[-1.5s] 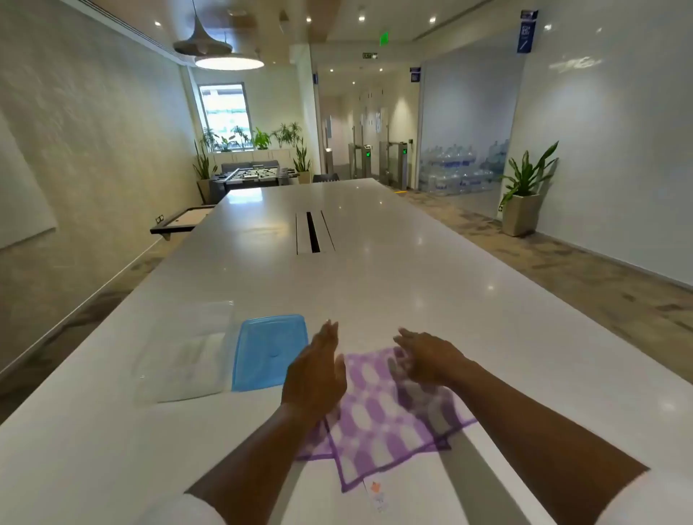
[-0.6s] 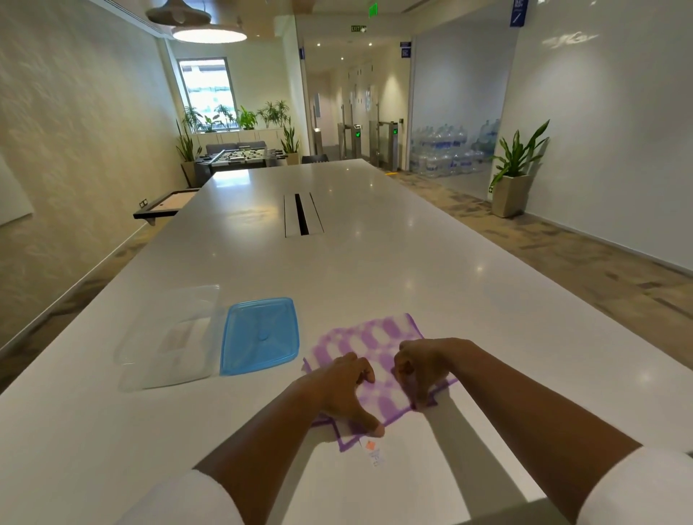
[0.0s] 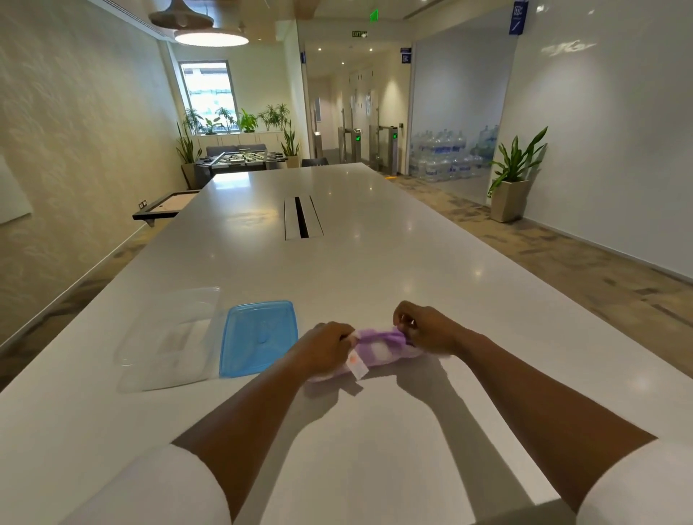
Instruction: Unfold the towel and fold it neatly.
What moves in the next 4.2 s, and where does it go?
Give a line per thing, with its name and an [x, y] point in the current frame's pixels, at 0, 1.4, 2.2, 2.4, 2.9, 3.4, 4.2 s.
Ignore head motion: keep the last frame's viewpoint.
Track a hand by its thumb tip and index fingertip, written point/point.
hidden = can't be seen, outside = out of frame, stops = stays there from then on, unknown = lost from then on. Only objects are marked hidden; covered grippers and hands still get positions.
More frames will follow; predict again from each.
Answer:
purple and white patterned towel: [374, 350] [365, 282] [347, 252] [346, 251] [360, 316] [354, 321] [355, 315]
left hand: [353, 333]/[348, 351] [318, 233]/[325, 240] [301, 190]/[305, 194] [304, 193]/[310, 207] [306, 204]/[306, 214] [311, 205]/[323, 222] [300, 228]/[299, 229]
right hand: [405, 328]/[398, 328] [432, 217]/[428, 211] [438, 197]/[438, 188] [436, 207]/[437, 193] [431, 207]/[427, 207] [424, 208]/[418, 210] [398, 234]/[402, 234]

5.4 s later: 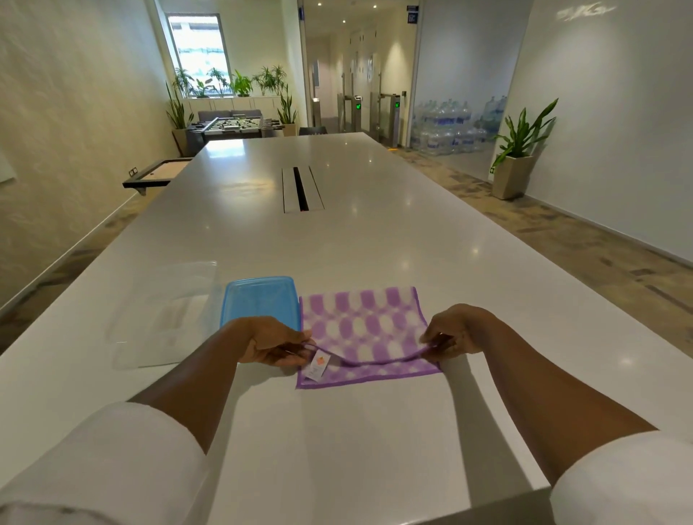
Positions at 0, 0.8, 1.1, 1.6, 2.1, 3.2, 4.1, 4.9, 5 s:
purple and white patterned towel: [365, 333] [364, 339] [363, 341] [360, 348] [360, 349] [396, 354] [385, 358] [380, 325] [385, 333]
left hand: [311, 336]/[311, 349] [300, 371]/[300, 365] [303, 380]/[303, 368] [298, 391]/[301, 378] [305, 396]/[298, 390] [342, 332]/[335, 327] [350, 301]/[339, 283] [341, 307]/[344, 295] [340, 329]/[344, 319]
right hand: [427, 344]/[429, 344] [436, 363]/[434, 359] [430, 367]/[431, 359] [440, 373]/[432, 363] [431, 378]/[437, 372] [463, 350]/[471, 348] [426, 296]/[410, 291] [418, 289]/[412, 283] [421, 304]/[416, 298]

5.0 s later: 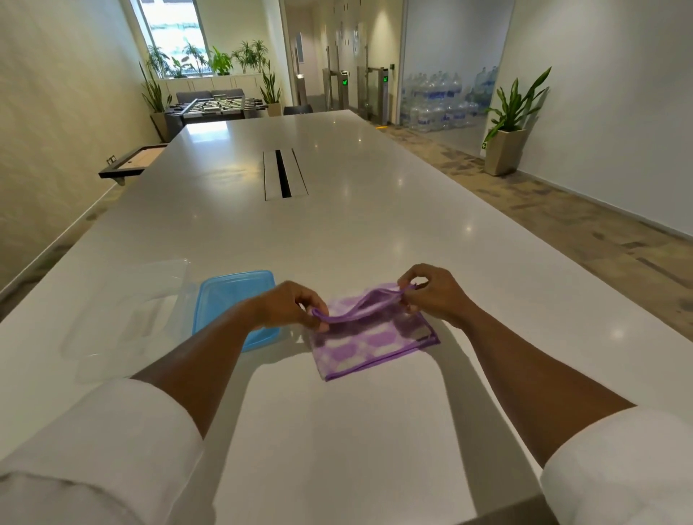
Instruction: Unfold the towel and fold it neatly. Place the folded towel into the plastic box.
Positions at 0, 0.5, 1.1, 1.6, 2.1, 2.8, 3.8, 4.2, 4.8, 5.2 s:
purple and white patterned towel: [370, 330] [371, 334] [370, 335] [371, 335] [370, 332] [377, 337] [348, 348] [345, 347] [343, 355] [347, 355]
left hand: [322, 329]/[326, 318] [328, 369]/[329, 357] [322, 372]/[338, 369] [367, 329]/[357, 299] [374, 345]/[354, 309] [360, 329]/[361, 333] [340, 294]/[344, 310] [322, 298]/[325, 314] [334, 286]/[345, 282] [351, 308]/[354, 305]
right hand: [409, 298]/[403, 291] [430, 319]/[422, 314] [434, 338]/[431, 340] [404, 314]/[403, 307] [383, 325]/[395, 304] [389, 324]/[405, 325] [323, 331]/[327, 325] [343, 323]/[324, 315] [326, 346]/[328, 332] [332, 357]/[345, 314]

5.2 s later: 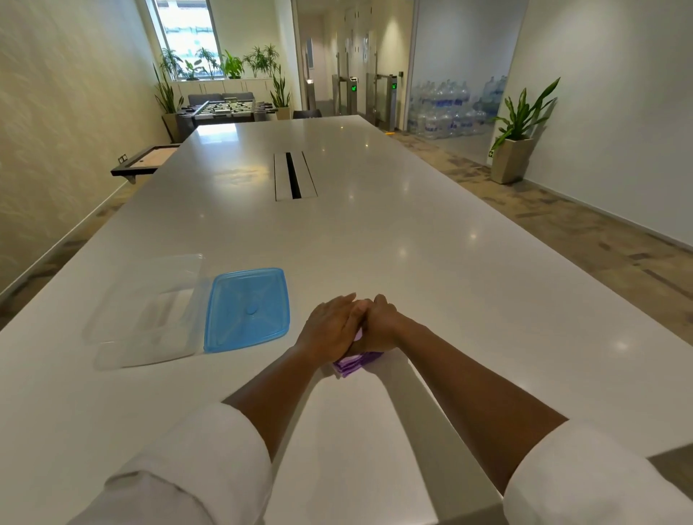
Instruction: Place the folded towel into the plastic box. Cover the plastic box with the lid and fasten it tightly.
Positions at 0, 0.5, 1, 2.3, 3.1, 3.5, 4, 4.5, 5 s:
purple and white patterned towel: [355, 352] [353, 355] [348, 312] [56, 271] outside [10, 285] [60, 295] stops
left hand: [360, 305]/[363, 304] [364, 315]/[362, 300] [322, 273]/[322, 282] [163, 249]/[181, 248] [104, 251]/[110, 248] [124, 285]/[121, 286] [146, 298]/[151, 291] [166, 290]/[170, 286] [230, 260]/[237, 262]
right hand: [340, 353]/[354, 312] [345, 358]/[356, 320] [352, 316]/[361, 294] [204, 262]/[220, 238] [158, 256]/[159, 247] [167, 275]/[162, 274] [173, 297]/[173, 285] [176, 262]/[174, 268] [269, 266]/[271, 268]

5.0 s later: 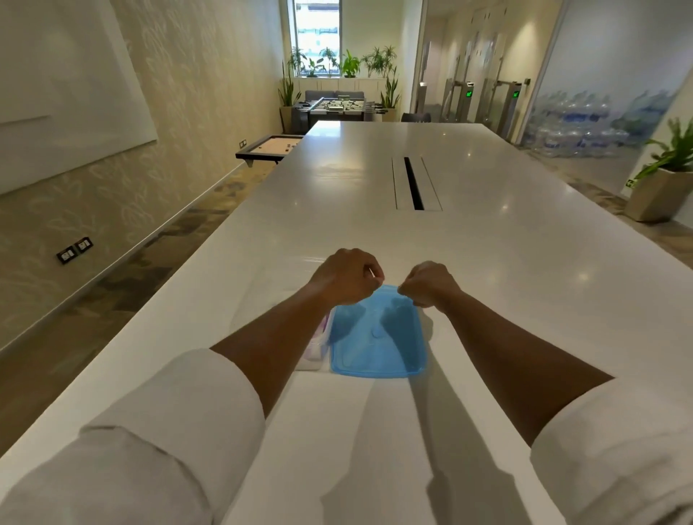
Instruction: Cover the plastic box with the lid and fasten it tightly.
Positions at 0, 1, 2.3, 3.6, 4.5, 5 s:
blue plastic lid: [377, 331] [381, 324] [320, 281] [289, 293] [289, 299] [290, 300]
left hand: [376, 279]/[381, 282] [411, 277]/[406, 296] [286, 247]/[289, 259] [250, 267]/[247, 289] [250, 278]/[248, 289] [271, 248]/[267, 259]
right hand: [409, 291]/[408, 292] [419, 301]/[417, 298] [354, 273]/[361, 274] [335, 288]/[334, 286] [317, 296]/[327, 300] [330, 263]/[335, 280]

